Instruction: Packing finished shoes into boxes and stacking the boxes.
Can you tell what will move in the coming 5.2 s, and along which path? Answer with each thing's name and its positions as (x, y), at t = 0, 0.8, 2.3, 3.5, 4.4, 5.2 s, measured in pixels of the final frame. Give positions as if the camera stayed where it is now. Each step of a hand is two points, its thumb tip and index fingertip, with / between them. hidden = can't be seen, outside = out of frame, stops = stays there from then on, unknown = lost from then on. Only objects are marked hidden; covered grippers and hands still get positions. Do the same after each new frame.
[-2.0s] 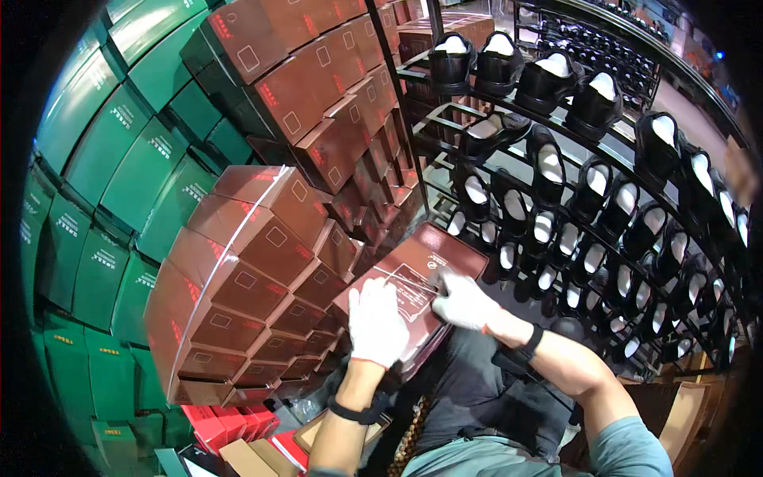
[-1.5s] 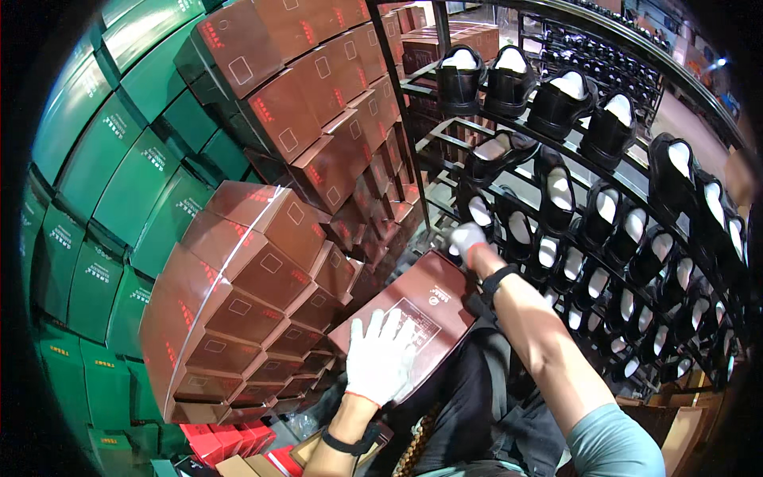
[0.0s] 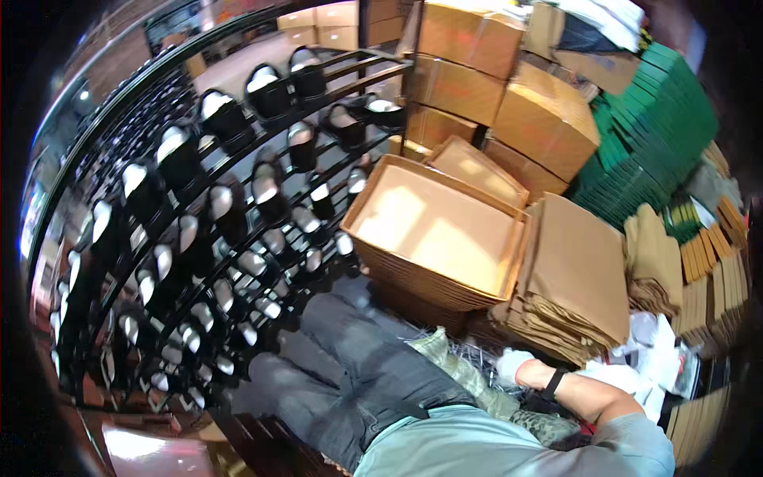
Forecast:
maroon shoe box base: (157, 453) (351, 342) (380, 425) stops
tan wrapping sheet: (578, 262) (578, 263) (335, 351) (344, 336) (336, 361) (339, 346)
black leather shoe: (268, 93) (268, 93) (318, 218) (278, 311) (369, 301) hidden
black leather shoe: (306, 72) (306, 72) (347, 105) (440, 195) (415, 216) (448, 204)
left hand: outside (442, 389)/(431, 356) (271, 381)/(284, 373) (296, 341)/(256, 320) (286, 398)/(281, 392) (393, 408)/(384, 373)
right hand: (500, 377)/(504, 372) (574, 264)/(573, 268) (352, 116)/(355, 112) (479, 232)/(467, 199) (434, 328)/(376, 304) (477, 250)/(494, 202)

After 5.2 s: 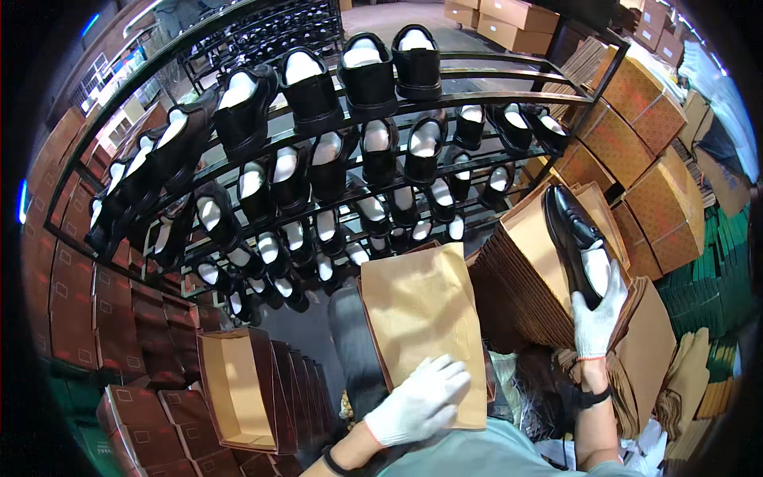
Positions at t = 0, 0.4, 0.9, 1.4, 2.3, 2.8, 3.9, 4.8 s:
maroon shoe box base: (379, 340) (426, 334) (414, 334) (427, 333) (517, 123) outside stops
tan wrapping sheet: (426, 328) (420, 326) (411, 375) (401, 338) hidden hidden hidden hidden
black leather shoe: (581, 244) (526, 244) (438, 325) (445, 326) hidden hidden hidden hidden
gold patterned box lid: (542, 244) (542, 244) (558, 249) (572, 232) (414, 349) (439, 340) stops
tan wrapping sheet: (644, 352) (644, 352) (644, 352) (644, 352) (644, 352) (644, 352) (566, 301) (383, 314)
black leather shoe: (366, 74) (366, 74) (366, 74) (366, 74) (366, 74) (366, 74) (366, 74) (437, 91)
black leather shoe: (416, 61) (416, 61) (416, 61) (416, 61) (416, 61) (416, 61) (416, 61) (475, 84)
left hand: (452, 406)/(463, 371) (483, 407)/(481, 377) (429, 323)/(405, 280) (396, 370)/(366, 336) (351, 309)/(345, 292) (245, 365)/(235, 359) (561, 343)/(546, 301) (324, 345)/(326, 324)
right hand: (582, 295)/(614, 261) (609, 256)/(620, 188) (520, 289)/(538, 252) (619, 294)/(599, 283) (439, 338)/(449, 283) (529, 337)/(529, 322) (582, 230)/(572, 240) (457, 74)/(472, 80)

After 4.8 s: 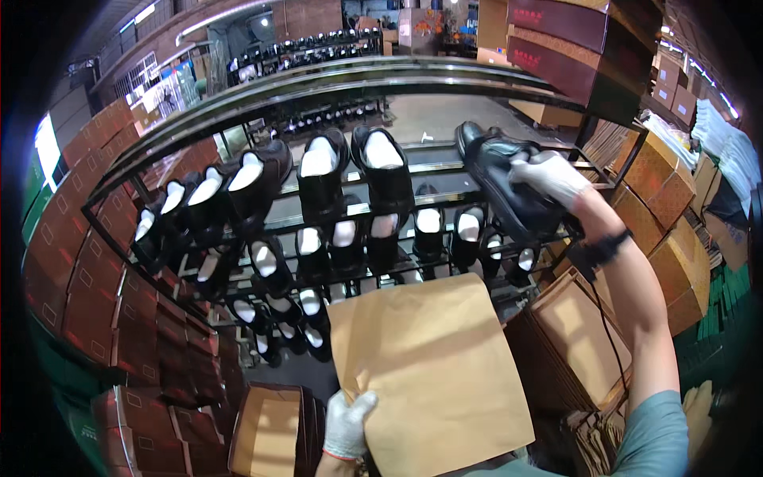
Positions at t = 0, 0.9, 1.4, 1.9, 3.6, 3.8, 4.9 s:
maroon shoe box base: hidden (463, 393) (473, 389) (420, 394) hidden hidden hidden
tan wrapping sheet: (429, 372) (443, 389) (454, 429) hidden hidden hidden hidden
black leather shoe: (536, 185) (515, 342) (498, 372) hidden hidden hidden hidden
gold patterned box lid: (582, 337) (582, 337) (592, 334) (480, 385) hidden hidden hidden
maroon shoe box base: (267, 432) (267, 432) (267, 432) (267, 432) (267, 432) (298, 406) (515, 400)
left hand: (376, 393)/(378, 375) (522, 476)/(523, 454) (471, 377)/(461, 337) (466, 463)/(413, 407) (337, 306)/(306, 269) (318, 418)/(310, 409) (479, 430)/(502, 412)
right hand: (523, 174)/(531, 176) (511, 318)/(450, 270) (593, 408)/(593, 371) (542, 419)/(548, 376) (660, 357)/(661, 349) (629, 422)/(633, 419) (647, 403)/(645, 407)

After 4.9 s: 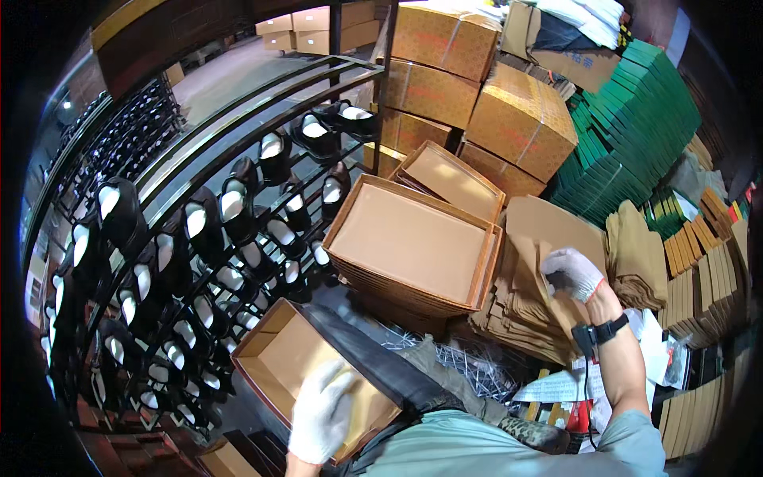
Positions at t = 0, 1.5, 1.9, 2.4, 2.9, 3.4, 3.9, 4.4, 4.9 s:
maroon shoe box base: (312, 379) hidden (314, 383) (289, 390) (299, 387) (318, 381) (338, 374) (359, 367) hidden
tan wrapping sheet: (554, 256) (273, 399) (318, 373) (328, 416) (310, 386) hidden hidden hidden hidden
black leather shoe: (86, 250) (242, 327) hidden hidden hidden hidden hidden hidden hidden
black leather shoe: (119, 215) (236, 275) (245, 322) (328, 360) (315, 349) hidden hidden hidden hidden
gold patterned box lid: (411, 242) (411, 242) (411, 242) (395, 242) (374, 308) (338, 385) (321, 392) (309, 390) (296, 375)
maroon shoe box base: (227, 460) (227, 460) (227, 460) (227, 460) (227, 460) (227, 460) (227, 460) (202, 442) (179, 422)
left hand: (348, 404)/(352, 377) (237, 432)/(240, 424) (370, 373)/(328, 354) (306, 357)/(278, 331) (348, 439)/(296, 417) (258, 384)/(250, 353) (245, 381)/(243, 370) (229, 393)/(206, 386) (241, 452)/(231, 446)
right hand: (544, 267)/(545, 271) (281, 355)/(279, 325) (308, 318)/(261, 308) (387, 290)/(390, 264) (429, 309)/(425, 297) (312, 350)/(297, 302) (276, 337)/(277, 320) (343, 340)/(336, 313) (550, 285)/(553, 289)

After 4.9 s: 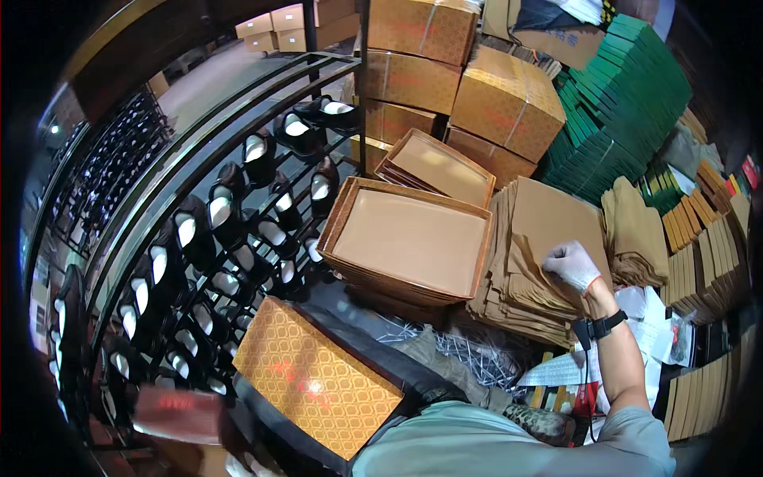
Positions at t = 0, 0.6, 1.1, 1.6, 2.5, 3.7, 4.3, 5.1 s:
maroon shoe box base: (185, 429) (273, 371) hidden hidden (296, 381) (247, 406) (93, 286) hidden
tan wrapping sheet: (554, 244) (344, 303) (282, 365) (267, 361) (282, 379) hidden hidden hidden
black leather shoe: hidden hidden (62, 370) (64, 334) hidden hidden hidden hidden
black leather shoe: (66, 328) (66, 328) (69, 303) (92, 291) (174, 331) hidden hidden hidden
gold patterned box lid: (408, 238) (408, 238) (408, 238) (408, 238) (408, 238) (297, 368) (289, 357) hidden
left hand: (247, 455)/(237, 450) (339, 352)/(325, 335) (291, 396)/(281, 396) (274, 404)/(270, 405) (336, 365)/(305, 350) (335, 449)/(262, 422) (234, 352)/(218, 335) unknown
right hand: (545, 265)/(548, 270) (234, 276)/(244, 286) unknown

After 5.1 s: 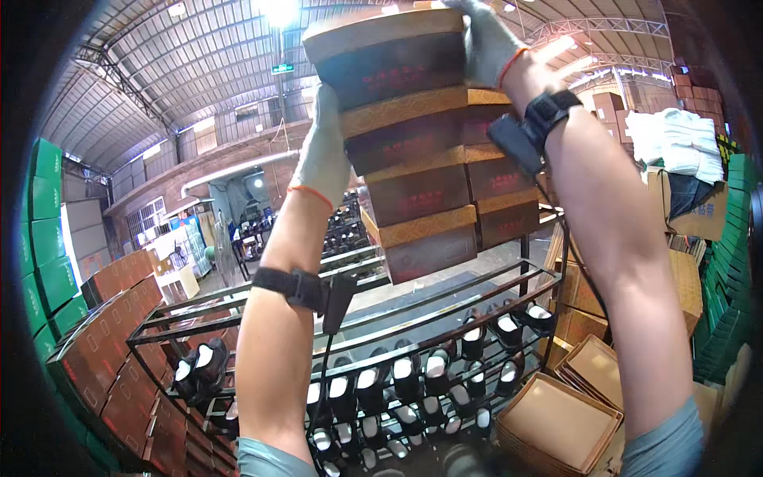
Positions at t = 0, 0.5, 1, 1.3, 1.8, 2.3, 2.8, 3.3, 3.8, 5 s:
maroon shoe box base: (429, 253) (421, 256) (423, 246) (425, 241) (427, 234) (427, 234) (427, 234) (427, 234) (427, 234) hidden
gold patterned box lid: (423, 225) (417, 230) hidden hidden hidden hidden (377, 225) (377, 225) hidden hidden
maroon shoe box base: (405, 141) (393, 125) (393, 125) (393, 125) (393, 125) (393, 125) (393, 125) (393, 125) hidden hidden
gold patterned box lid: (403, 110) hidden hidden hidden hidden hidden (347, 125) (347, 125) hidden hidden
maroon shoe box base: (393, 69) hidden hidden hidden hidden hidden (346, 111) hidden hidden hidden
maroon shoe box base: outside outside outside outside (375, 476) outside outside outside outside outside
tan wrapping sheet: hidden hidden (654, 431) (652, 437) (661, 424) (506, 441) outside outside outside outside
black leather shoe: (185, 377) (185, 377) (185, 377) (185, 377) (185, 377) (185, 377) (189, 377) (212, 377) (421, 442) hidden
black leather shoe: (210, 364) (210, 364) (210, 364) (210, 364) (210, 364) (210, 364) (217, 373) (244, 380) (443, 403) (452, 464)
left hand: (315, 90)/(336, 86) (395, 238)/(364, 211) (368, 367)/(342, 334) outside outside outside/(487, 476) outside outside outside outside
right hand: (428, 19)/(414, 35) (523, 239)/(516, 222) (659, 452)/(665, 444) (664, 452)/(668, 444) (653, 440)/(653, 445) (461, 444)/(460, 448) (182, 361)/(201, 349) (203, 371)/(220, 359) (449, 457)/(454, 440) (424, 466)/(399, 459)

